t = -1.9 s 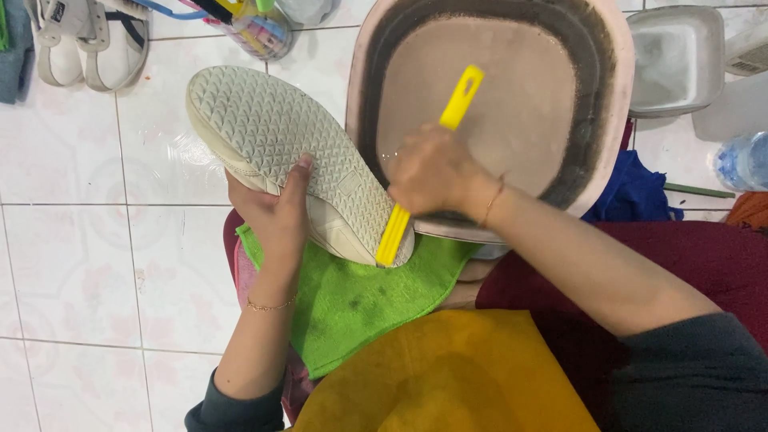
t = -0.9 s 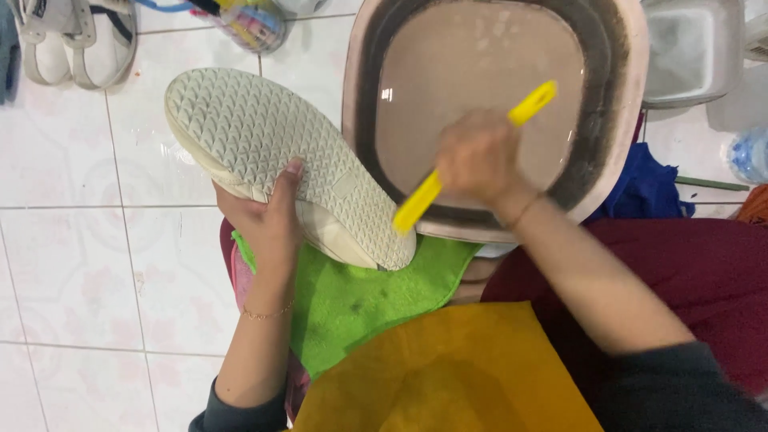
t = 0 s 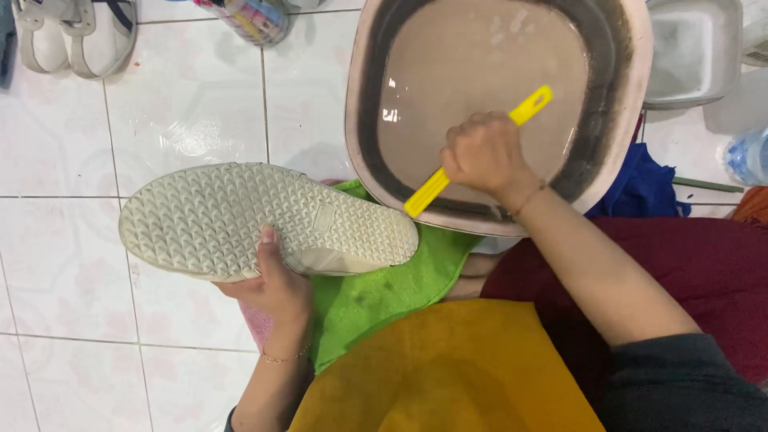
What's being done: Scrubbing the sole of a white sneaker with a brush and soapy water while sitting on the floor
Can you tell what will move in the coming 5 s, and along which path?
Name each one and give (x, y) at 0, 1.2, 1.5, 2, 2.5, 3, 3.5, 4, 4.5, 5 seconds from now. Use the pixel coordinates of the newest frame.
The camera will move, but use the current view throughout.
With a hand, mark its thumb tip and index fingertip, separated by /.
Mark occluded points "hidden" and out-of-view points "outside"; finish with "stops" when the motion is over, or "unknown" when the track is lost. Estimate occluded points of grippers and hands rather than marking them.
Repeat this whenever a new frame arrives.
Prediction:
white sneaker with patterned sole: (266, 223) (296, 157) (293, 155) (289, 158) (251, 198) (271, 248) (273, 251) (298, 133) stops
yellow long-handled wire brush: (479, 151) (437, 178) (436, 186) (443, 191) (502, 153) (466, 171) (438, 225) (468, 140) (448, 162) (423, 204)
left hand: (267, 218)/(211, 236) (299, 138)/(251, 108) (292, 135)/(247, 109) (288, 137)/(241, 114) (243, 201)/(185, 224) (248, 257)/(206, 274) (256, 253)/(208, 271) (292, 112)/(257, 82) (293, 114)/(256, 85) (293, 114)/(263, 99)
right hand: (445, 147)/(463, 153) (406, 181)/(421, 186) (405, 192)/(420, 194) (400, 196)/(418, 197) (474, 146)/(486, 155) (430, 175)/(445, 176) (407, 227)/(421, 226) (434, 148)/(450, 149) (413, 163)/(427, 167) (391, 215)/(401, 213)

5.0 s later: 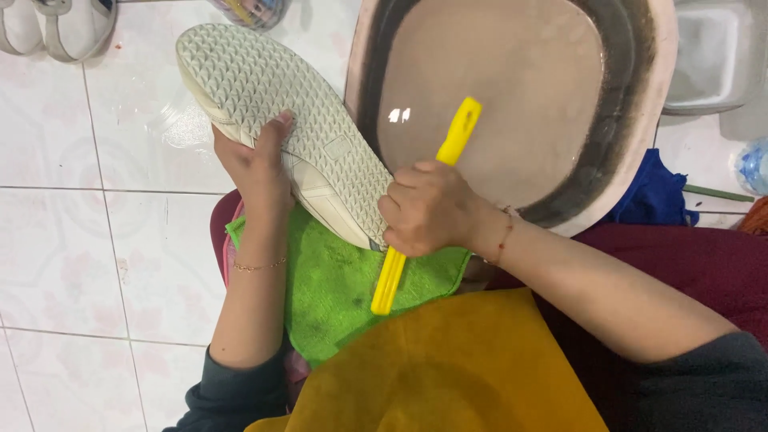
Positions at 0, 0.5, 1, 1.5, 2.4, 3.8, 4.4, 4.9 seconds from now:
white sneaker with patterned sole: (292, 134) (292, 135) (294, 140) (295, 142) (293, 147) (266, 210) (265, 214) (265, 204)
yellow long-handled wire brush: (426, 206) (465, 147) (464, 136) (436, 153) (444, 141) (485, 196) (485, 191) (446, 211)
left hand: (288, 110)/(254, 92) (288, 112)/(246, 83) (290, 121)/(246, 93) (291, 125)/(242, 95) (291, 134)/(240, 105) (281, 217)/(207, 221) (285, 215)/(208, 223) (290, 209)/(212, 211)
right hand: (392, 217)/(403, 215) (423, 151)/(442, 156) (427, 143)/(443, 143) (395, 166)/(414, 164) (400, 155)/(423, 155) (455, 190)/(463, 192) (450, 190)/(462, 190) (415, 213)/(425, 212)

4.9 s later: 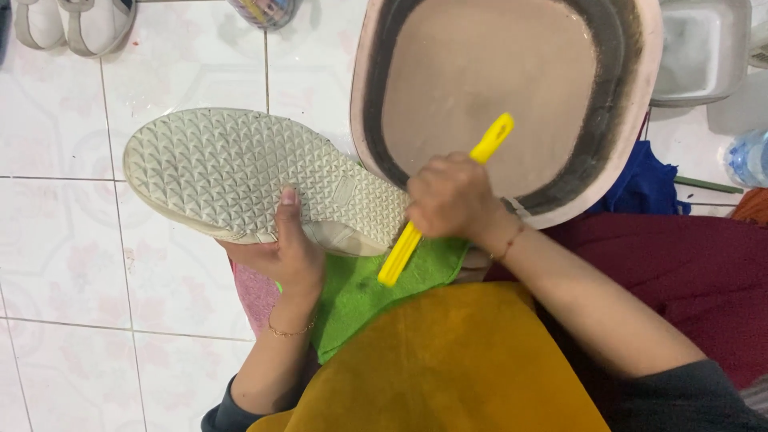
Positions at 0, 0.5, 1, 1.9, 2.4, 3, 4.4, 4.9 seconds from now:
white sneaker with patterned sole: (274, 184) (273, 177) (275, 193) (282, 185) (279, 164) (281, 176) (283, 185) (292, 206)
yellow long-handled wire brush: (445, 199) (465, 159) (465, 182) (435, 199) (471, 110) (472, 135) (450, 154) (604, 90)
left hand: (297, 190)/(224, 188) (282, 184)/(218, 178) (298, 200)/(220, 205) (305, 194)/(228, 193) (286, 170)/(212, 156) (297, 186)/(224, 182) (311, 191)/(227, 189) (317, 219)/(229, 209)
right hand: (415, 202)/(425, 201) (429, 154)/(444, 157) (439, 173)/(449, 176) (410, 192)/(422, 195) (435, 110)/(453, 119) (446, 120)/(456, 132) (428, 142)/(439, 153) (581, 61)/(590, 85)

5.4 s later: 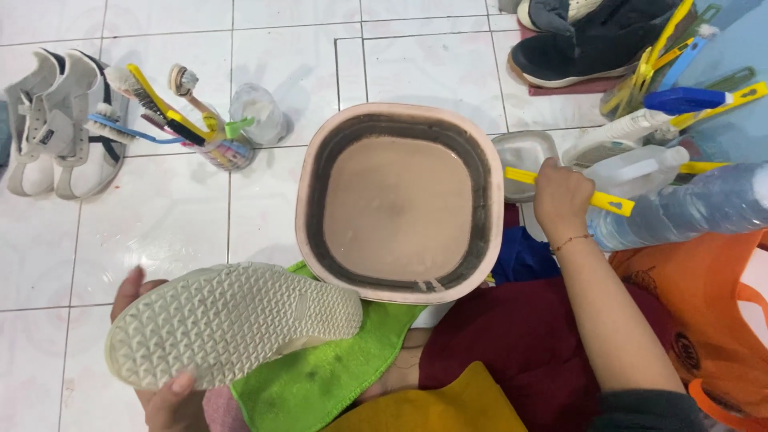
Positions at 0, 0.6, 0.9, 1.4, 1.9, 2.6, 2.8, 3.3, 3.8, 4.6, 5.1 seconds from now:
white sneaker with patterned sole: (235, 322) (224, 300) (234, 279) (235, 280) (238, 274) (241, 275) (243, 280) (257, 282) (268, 282) (269, 295) (266, 292)
yellow long-handled wire brush: (569, 191) (465, 227) (383, 226) (366, 219) (362, 219) (348, 255) (373, 210) (354, 208) (359, 220) (362, 207) (349, 232)
left hand: (188, 381)/(128, 279) (182, 334)/(139, 253) (179, 296)/(149, 221) (180, 297)/(152, 227) (189, 296)/(161, 222) (186, 299)/(159, 226) (182, 298)/(160, 227) (174, 291)/(179, 226) (183, 297)/(195, 236) (202, 298)/(205, 254) (193, 303)/(194, 259)
right hand: (553, 180)/(553, 175) (438, 227)/(448, 225) (353, 224)/(368, 236) (338, 225)/(346, 232) (335, 228)/(345, 232) (333, 243)/(343, 244) (341, 221)/(350, 228) (325, 220)/(334, 224) (331, 230)/(342, 232) (331, 219)/(342, 220) (318, 243)/(331, 241)

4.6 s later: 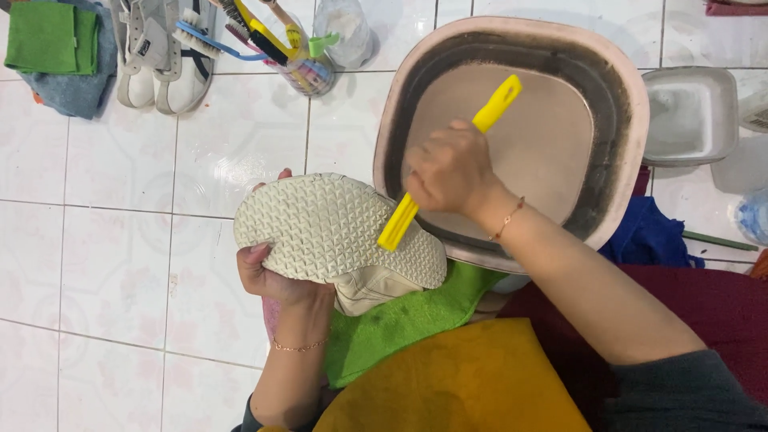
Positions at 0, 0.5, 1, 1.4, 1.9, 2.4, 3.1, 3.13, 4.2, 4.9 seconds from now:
white sneaker with patterned sole: (338, 238) (336, 234) (334, 237) (331, 236) (330, 235) (328, 233) (332, 236) (331, 238) (307, 264) (374, 417)
yellow long-handled wire brush: (450, 162) (431, 189) (448, 185) (457, 171) (453, 176) (442, 188) (441, 218) (434, 232) (733, 166) (639, 216)
left hand: (277, 232)/(282, 188) (270, 235)/(272, 193) (256, 247)/(257, 180) (254, 249)/(255, 180) (256, 241)/(259, 172) (258, 245)/(258, 174) (269, 262)/(261, 183) (268, 261)/(259, 183) (201, 290)/(225, 217) (296, 274)/(385, 253)
right hand: (413, 172)/(425, 174) (395, 197)/(409, 196) (414, 186)/(427, 191) (422, 178)/(435, 183) (420, 178)/(431, 185) (415, 187)/(428, 195) (424, 197)/(433, 208) (416, 212)/(422, 220) (705, 153)/(718, 128) (598, 181)/(626, 188)

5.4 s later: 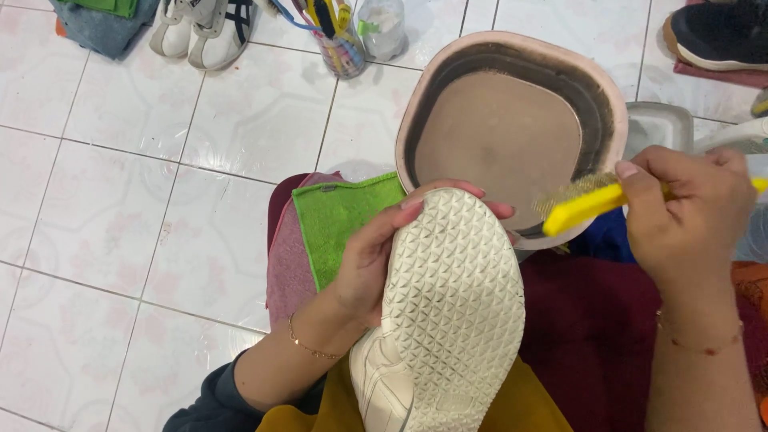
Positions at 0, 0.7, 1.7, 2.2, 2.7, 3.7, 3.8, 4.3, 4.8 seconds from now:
white sneaker with patterned sole: (446, 324) (445, 351) (446, 334) (445, 327) (451, 315) (453, 332) (465, 331) (455, 345) (437, 344)
yellow long-handled wire brush: (662, 194) (612, 212) (618, 224) (612, 250) (581, 262) (628, 270) (597, 294) (653, 246) (555, 294)
left hand: (419, 206)/(480, 197) (411, 227)/(472, 225) (413, 210)/(464, 209) (410, 206)/(462, 206) (414, 201)/(466, 203) (418, 214)/(471, 212) (429, 216)/(482, 215) (423, 223)/(478, 223) (449, 219)/(511, 228)
right hand: (622, 163)/(635, 203) (531, 205)/(560, 241) (545, 209)/(572, 233) (558, 225)/(577, 253) (545, 229)/(566, 255) (587, 243)/(600, 273) (567, 256)/(581, 285) (595, 232)/(608, 263) (472, 294)/(506, 304)

